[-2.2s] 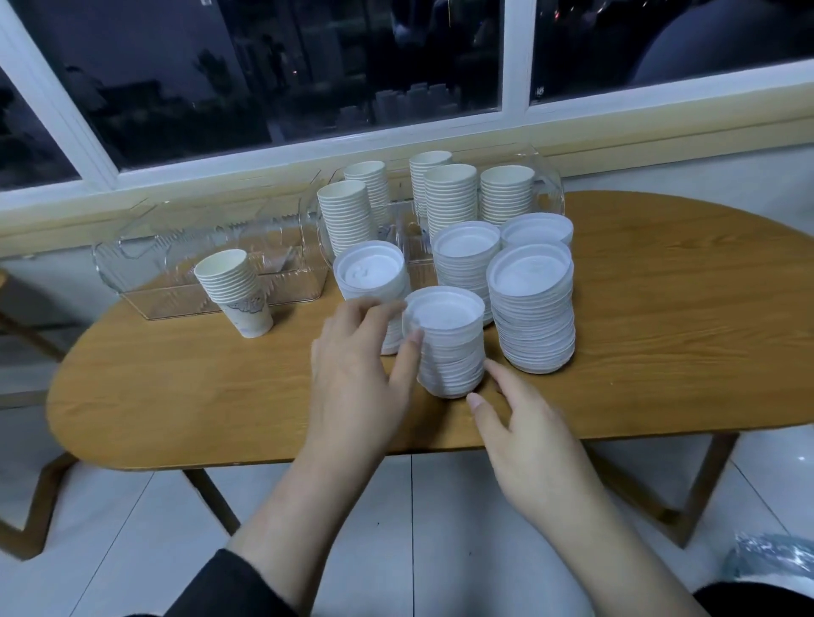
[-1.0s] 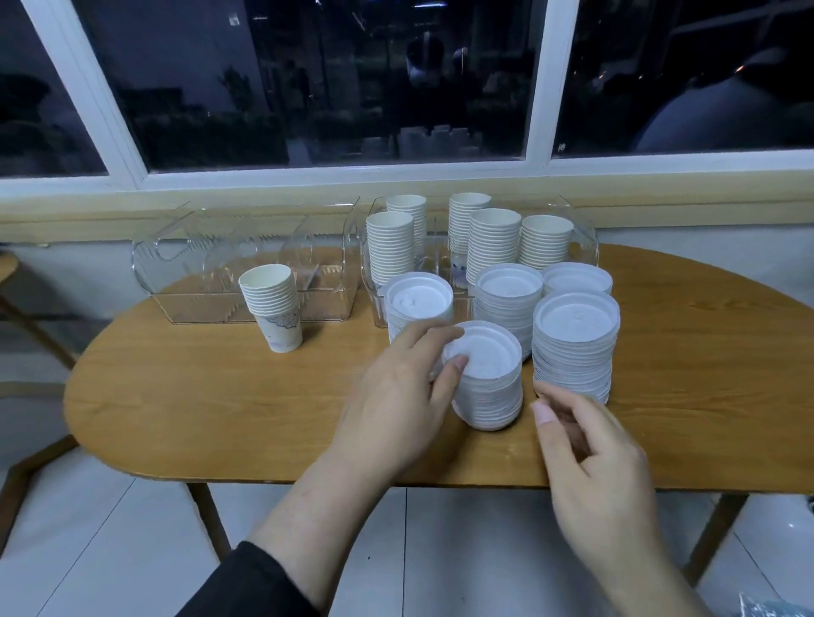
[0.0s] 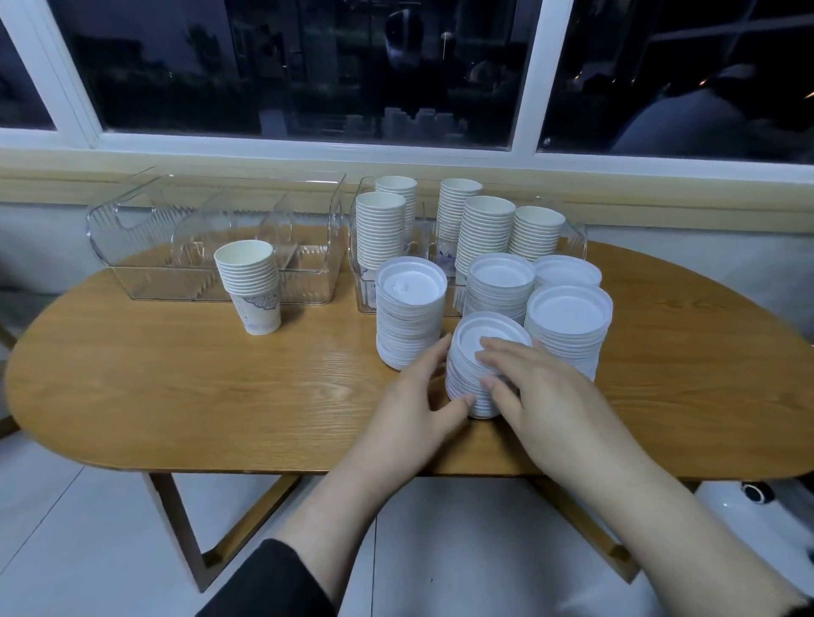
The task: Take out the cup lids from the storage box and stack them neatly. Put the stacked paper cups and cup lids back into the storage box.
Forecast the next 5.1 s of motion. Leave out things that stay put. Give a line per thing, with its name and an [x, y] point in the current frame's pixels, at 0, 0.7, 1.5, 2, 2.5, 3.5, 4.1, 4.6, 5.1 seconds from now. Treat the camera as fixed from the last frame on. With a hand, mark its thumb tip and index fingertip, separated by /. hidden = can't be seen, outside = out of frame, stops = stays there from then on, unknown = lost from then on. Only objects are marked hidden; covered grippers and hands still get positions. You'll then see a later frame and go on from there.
short stack of printed paper cups: [251, 288] [251, 288] [251, 288] [251, 288] [251, 288] [251, 288] [230, 271] [401, 149] [544, 122]
stack of white cup lids: [483, 364] [486, 359] [478, 360] [470, 352] stops
left hand: [467, 399]/[456, 333] [507, 395]/[457, 312] [497, 410]/[464, 333] [453, 388]/[447, 336] [443, 383]/[448, 339] [219, 312]/[205, 279] [191, 315]/[197, 261] [343, 196]/[366, 127] [451, 156]/[472, 129]
right hand: [486, 378]/[474, 355] [488, 379]/[476, 359] [488, 369]/[483, 374] [470, 364]/[463, 331] [474, 366]/[475, 364] [237, 280]/[251, 225] [210, 277]/[228, 254] [387, 148]/[408, 123] [540, 115]/[556, 103]

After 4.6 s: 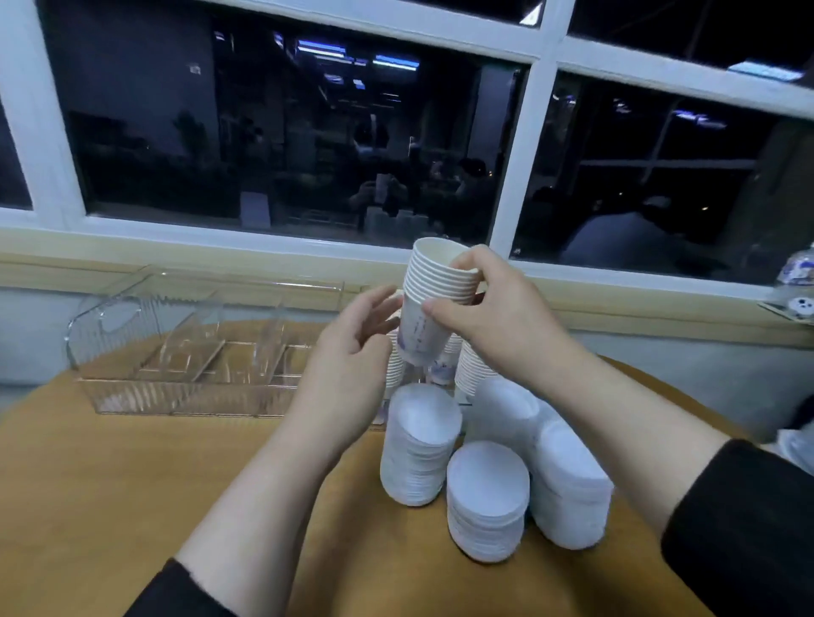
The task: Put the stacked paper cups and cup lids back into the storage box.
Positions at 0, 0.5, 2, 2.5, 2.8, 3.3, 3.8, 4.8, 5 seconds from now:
short stack of printed paper cups: [434, 299] [540, 265] hidden [514, 318] stops
stack of white cup lids: [487, 501] [487, 501] [487, 501] [491, 504] [498, 511] [362, 488] [197, 350] [252, 328] [250, 328]
left hand: [378, 342]/[405, 282] [464, 291]/[481, 267] [384, 355]/[393, 379] [469, 484]/[476, 516] [487, 500]/[485, 512] [327, 500]/[333, 508] [166, 350]/[179, 353] [237, 314]/[238, 316] [233, 312]/[235, 315]
right hand: [424, 302]/[444, 280] [540, 260]/[552, 250] [489, 334]/[487, 338] [511, 470]/[505, 475] [510, 499]/[512, 482] [366, 507]/[378, 457] [197, 336]/[205, 324] [248, 308]/[266, 312] [245, 303]/[264, 306]

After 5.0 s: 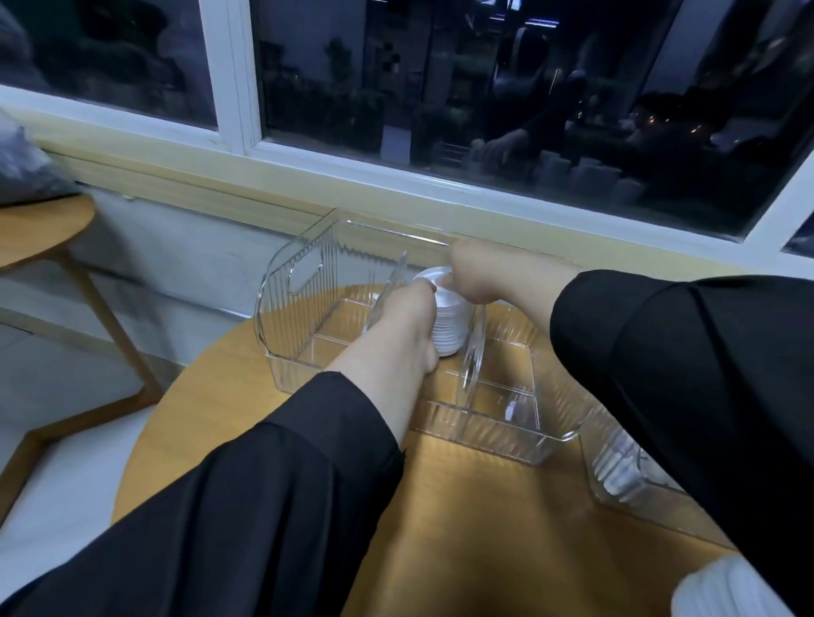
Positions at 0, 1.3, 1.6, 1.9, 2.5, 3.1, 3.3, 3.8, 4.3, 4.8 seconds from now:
stack of white cup lids: [445, 312] [436, 286] stops
stack of white cup lids: hidden [739, 580] [635, 517] [458, 314] [433, 324] [437, 347] [420, 330] stops
left hand: [436, 292]/[436, 295] outside [744, 583]/[717, 583] [470, 316]/[477, 332] [432, 309]/[443, 321] [459, 317]/[475, 311] [686, 472]/[726, 476] outside outside outside
right hand: [441, 276]/[463, 283] outside [755, 614]/[707, 579] [491, 333]/[467, 346] [428, 304]/[451, 317] [530, 260]/[514, 266] outside outside outside outside

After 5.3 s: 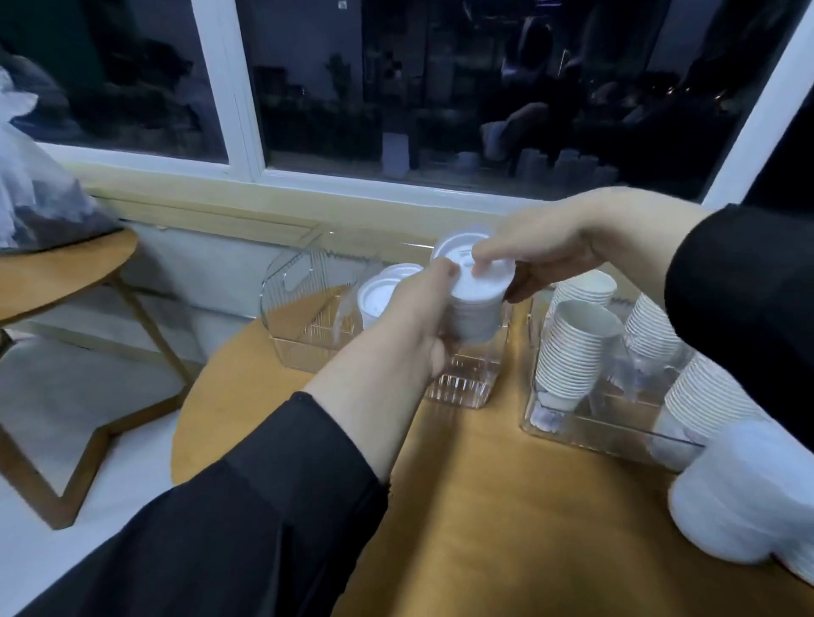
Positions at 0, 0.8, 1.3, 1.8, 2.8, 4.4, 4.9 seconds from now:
stack of white cup lids: [473, 285] [475, 331] [476, 311] [472, 303] [464, 326] stops
stack of white cup lids: [738, 494] [738, 494] [738, 494] [738, 494] [733, 483] [335, 243] [349, 280]
left hand: [457, 273]/[469, 276] [457, 318]/[466, 323] [482, 294]/[473, 301] [485, 307]/[489, 308] [794, 430]/[730, 445] [309, 219]/[317, 243] unknown
right hand: [474, 271]/[474, 284] [468, 313]/[474, 302] [474, 289]/[489, 282] [496, 256]/[494, 227] outside/[806, 529] [326, 232]/[329, 248] [349, 254]/[352, 257]

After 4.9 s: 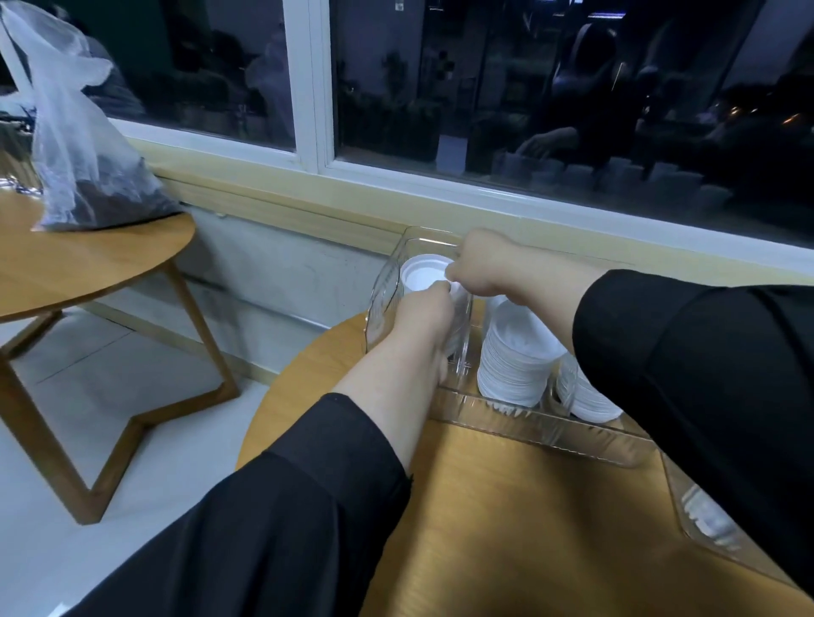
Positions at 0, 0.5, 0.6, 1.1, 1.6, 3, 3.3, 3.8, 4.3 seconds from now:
stack of white cup lids: outside outside outside outside outside [429, 306] [425, 314] [436, 344] [436, 350]
right hand: [456, 270]/[461, 276] [531, 244]/[515, 257] [608, 255]/[577, 266] unknown

